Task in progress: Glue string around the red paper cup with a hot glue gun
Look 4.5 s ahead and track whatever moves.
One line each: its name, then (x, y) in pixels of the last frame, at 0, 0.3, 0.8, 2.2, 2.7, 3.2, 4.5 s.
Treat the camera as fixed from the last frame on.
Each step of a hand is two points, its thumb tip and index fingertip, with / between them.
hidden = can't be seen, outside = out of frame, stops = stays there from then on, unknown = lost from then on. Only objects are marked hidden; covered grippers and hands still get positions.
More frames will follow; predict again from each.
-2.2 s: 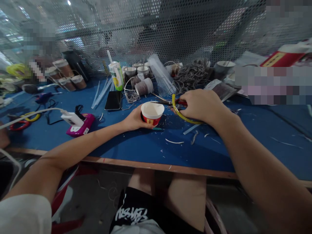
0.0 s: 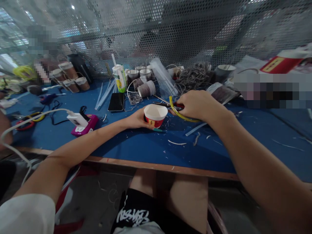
yellow and red scissors: (174, 107) (173, 107) (183, 98) (176, 105) (176, 105) (175, 105) (172, 105)
right hand: (176, 108)/(178, 108) (175, 109)/(176, 109) (182, 100)/(185, 102) (181, 109)/(179, 108) (181, 108)/(180, 106) (178, 108)/(179, 106) (178, 107)/(176, 104)

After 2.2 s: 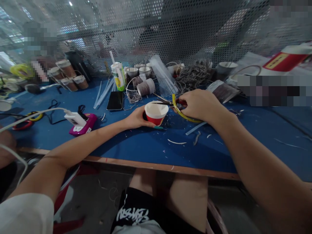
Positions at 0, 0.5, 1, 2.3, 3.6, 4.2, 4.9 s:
left hand: (157, 128)/(160, 106) (155, 128)/(159, 108) (155, 128)/(160, 109) (154, 129)/(162, 112) (156, 133)/(163, 114) stops

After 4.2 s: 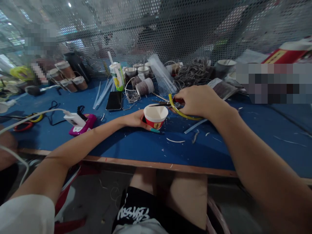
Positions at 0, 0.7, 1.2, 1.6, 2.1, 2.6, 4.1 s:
red paper cup: (156, 117) (156, 117) (155, 118) (153, 112) (142, 103) (142, 103) (140, 101)
yellow and red scissors: (174, 104) (173, 105) (172, 105) (181, 98) (167, 106) (183, 96) (182, 101)
left hand: (153, 133)/(164, 115) (154, 132)/(162, 115) (154, 133)/(163, 116) (154, 126)/(158, 108) (152, 106)/(144, 98) (149, 107)/(141, 92) (141, 111)/(136, 94)
right hand: (177, 107)/(175, 104) (176, 109)/(174, 106) (179, 107)/(176, 104) (180, 100)/(184, 103) (165, 108)/(168, 109) (177, 101)/(180, 101) (181, 84)/(181, 91)

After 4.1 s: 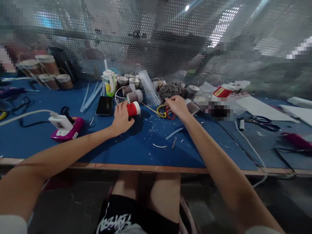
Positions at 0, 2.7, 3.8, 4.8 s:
bundle of grey string: (170, 92) (173, 87) (173, 90) (161, 85)
left hand: (130, 117)/(127, 101) outside/(146, 18) (171, 67)/(170, 78) (158, 42)/(161, 53)
right hand: (165, 98)/(165, 104) (177, 80)/(171, 83) unknown

